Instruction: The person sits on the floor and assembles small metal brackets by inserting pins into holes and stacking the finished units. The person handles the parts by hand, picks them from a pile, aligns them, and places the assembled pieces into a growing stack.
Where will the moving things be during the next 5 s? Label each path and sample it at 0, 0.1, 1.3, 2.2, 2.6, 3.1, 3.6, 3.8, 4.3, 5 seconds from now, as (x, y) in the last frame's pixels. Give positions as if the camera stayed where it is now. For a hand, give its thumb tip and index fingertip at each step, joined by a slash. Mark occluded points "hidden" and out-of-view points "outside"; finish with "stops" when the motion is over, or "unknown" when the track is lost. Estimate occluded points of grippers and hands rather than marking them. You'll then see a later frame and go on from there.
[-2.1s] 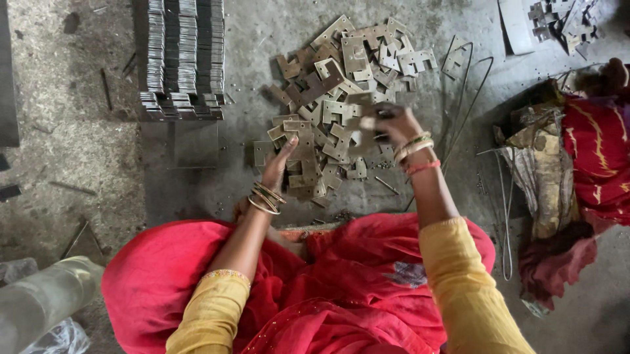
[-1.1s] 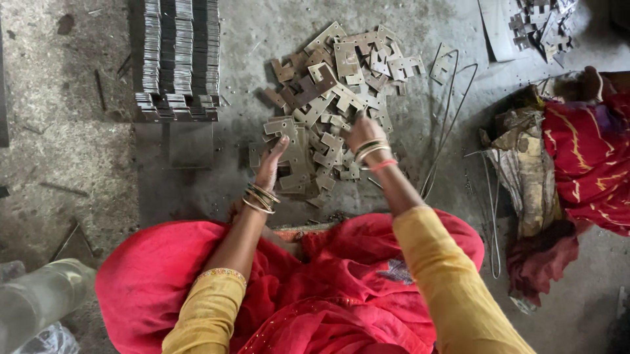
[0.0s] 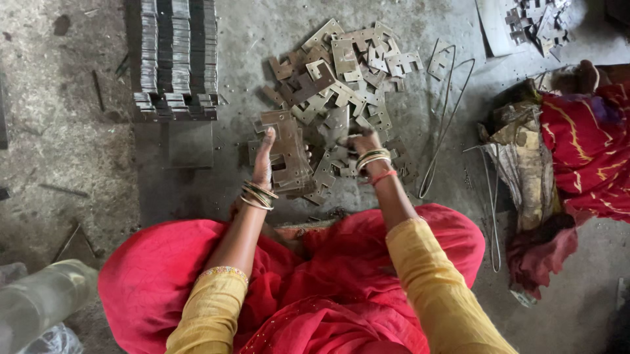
shiny E-shaped metal plate: hidden hidden hidden hidden hidden hidden (344, 144) (334, 151) (330, 141) hidden
left hand: (268, 135)/(272, 128) (275, 135)/(279, 127) (279, 142)/(289, 143) (282, 143)/(291, 140) (278, 141)/(295, 138) (280, 137)/(293, 133) (283, 144)/(295, 142) (286, 143)/(297, 137) (283, 140)/(293, 133) (275, 132)/(294, 138)
right hand: (343, 138)/(344, 129) (349, 135)/(354, 117) (338, 134)/(335, 125) (367, 135)/(363, 124) (350, 142)/(358, 138) (355, 145)/(356, 122) (355, 144)/(359, 139) (355, 132)/(355, 121) (329, 152)/(341, 145) (359, 135)/(360, 117)

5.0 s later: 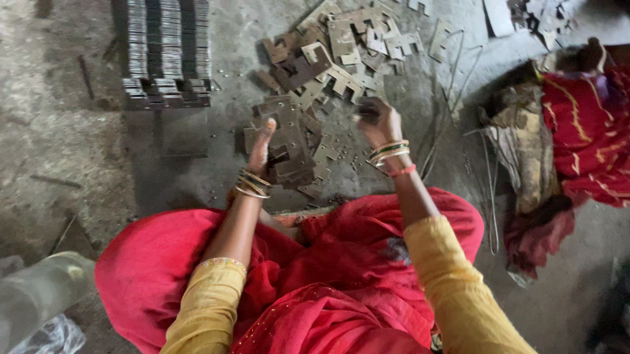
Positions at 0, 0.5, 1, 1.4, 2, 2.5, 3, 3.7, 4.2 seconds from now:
bunch of E-shaped metal plates: (288, 140) (285, 144) (288, 139) (282, 132) (275, 127) (274, 126) (272, 123) (271, 123) (268, 127)
dark E-shaped metal plate: hidden hidden hidden hidden hidden (310, 190) (336, 152) (324, 180) (374, 149)
left hand: (271, 119)/(290, 125) (263, 119)/(294, 123) (273, 119)/(296, 131) (262, 116)/(285, 116) (252, 112)/(269, 105) (252, 106)/(271, 100) (248, 106)/(266, 97) (250, 103)/(279, 104) (247, 111)/(265, 108)
right hand: (357, 121)/(357, 103) (387, 149)/(399, 140) (332, 146)/(308, 137) (320, 173)/(312, 166) (329, 182)/(319, 176) (323, 193)/(312, 172) (350, 147)/(351, 140) (334, 178)/(324, 168) (375, 152)/(373, 146)

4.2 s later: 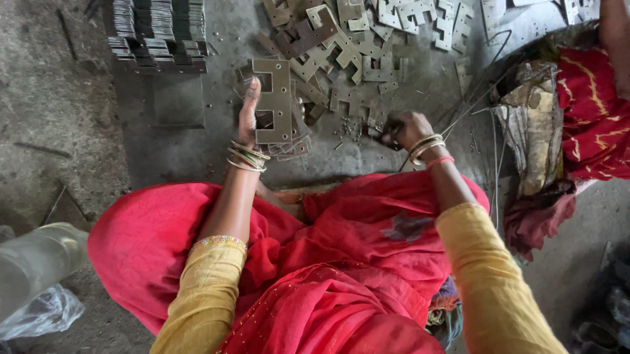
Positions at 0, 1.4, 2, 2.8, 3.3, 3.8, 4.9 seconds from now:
bunch of E-shaped metal plates: (274, 103) (281, 111) (226, 54) (162, 73) (154, 85) (150, 92) hidden
left hand: (252, 84)/(271, 82) (283, 95)/(299, 94) (211, 80)/(189, 2) (76, 42)/(78, 32) (50, 24)/(82, 14) (37, 27)/(68, 19) (114, 95)/(49, 17)
right hand: (383, 135)/(381, 129) (304, 107)/(308, 75) (217, 92)/(262, 30) (174, 109)/(200, 37) (166, 90)/(204, 33) (151, 100)/(192, 36) (174, 101)/(200, 35)

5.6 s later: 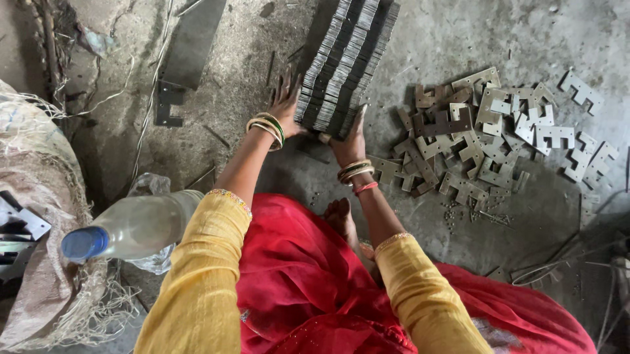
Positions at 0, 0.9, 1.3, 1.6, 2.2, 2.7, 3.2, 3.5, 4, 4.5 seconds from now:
small bunch of E-shaped metal plates: hidden hidden hidden hidden hidden hidden (390, 163) (389, 151) (382, 160) (375, 161)
left hand: (309, 136)/(299, 73) (315, 136)/(295, 64) (395, 152)/(370, 106) (382, 159)/(369, 139) (389, 167)/(380, 153) (386, 166)/(383, 161) (385, 155)/(382, 157) (385, 162)/(392, 154) (389, 162)/(387, 149) (384, 164)/(374, 144)
right hand: (322, 138)/(368, 105) (382, 153)/(402, 130) (391, 186)/(390, 167) (399, 201)/(389, 178) (420, 192)/(421, 179) (418, 194)/(424, 186) (424, 183)/(437, 160) (419, 185)/(422, 162) (429, 176)/(457, 174) (439, 177)/(453, 188)

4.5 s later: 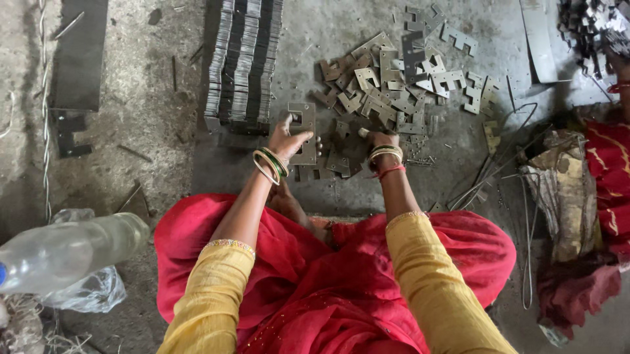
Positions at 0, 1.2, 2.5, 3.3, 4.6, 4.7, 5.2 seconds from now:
small bunch of E-shaped metal plates: (302, 134) (314, 127) (305, 138) (302, 128) (306, 124) (301, 121) (298, 119)
left hand: (311, 134)/(296, 117) (309, 119)/(314, 103) (295, 108)/(301, 98) (286, 100)/(303, 96) (290, 99)/(297, 90) (286, 95)/(293, 88) (291, 99)/(294, 99)
right hand: (365, 134)/(380, 141) (354, 121)/(357, 114) (338, 129)/(329, 117) (348, 146)/(360, 132) (323, 157)/(321, 131) (321, 163)/(321, 141) (355, 120)/(360, 114)

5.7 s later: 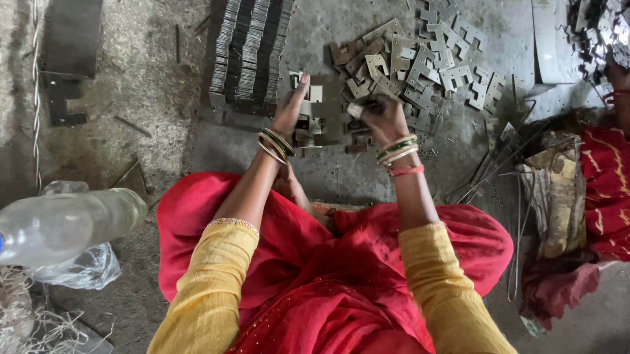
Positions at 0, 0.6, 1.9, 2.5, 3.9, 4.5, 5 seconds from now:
small bunch of E-shaped metal plates: (307, 110) (309, 122) (334, 135) (328, 130) stops
left hand: (306, 83)/(310, 90) (313, 109)/(307, 102) (327, 116)/(331, 108) (299, 110)/(329, 104) (329, 114)/(330, 111) (294, 110)/(324, 107) (314, 104)/(326, 100)
right hand: (357, 114)/(359, 107) (355, 124)/(367, 112) (396, 119)/(402, 95) (386, 137)/(387, 117) (382, 114)/(385, 101) (383, 117)/(374, 110) (376, 110)/(376, 85)

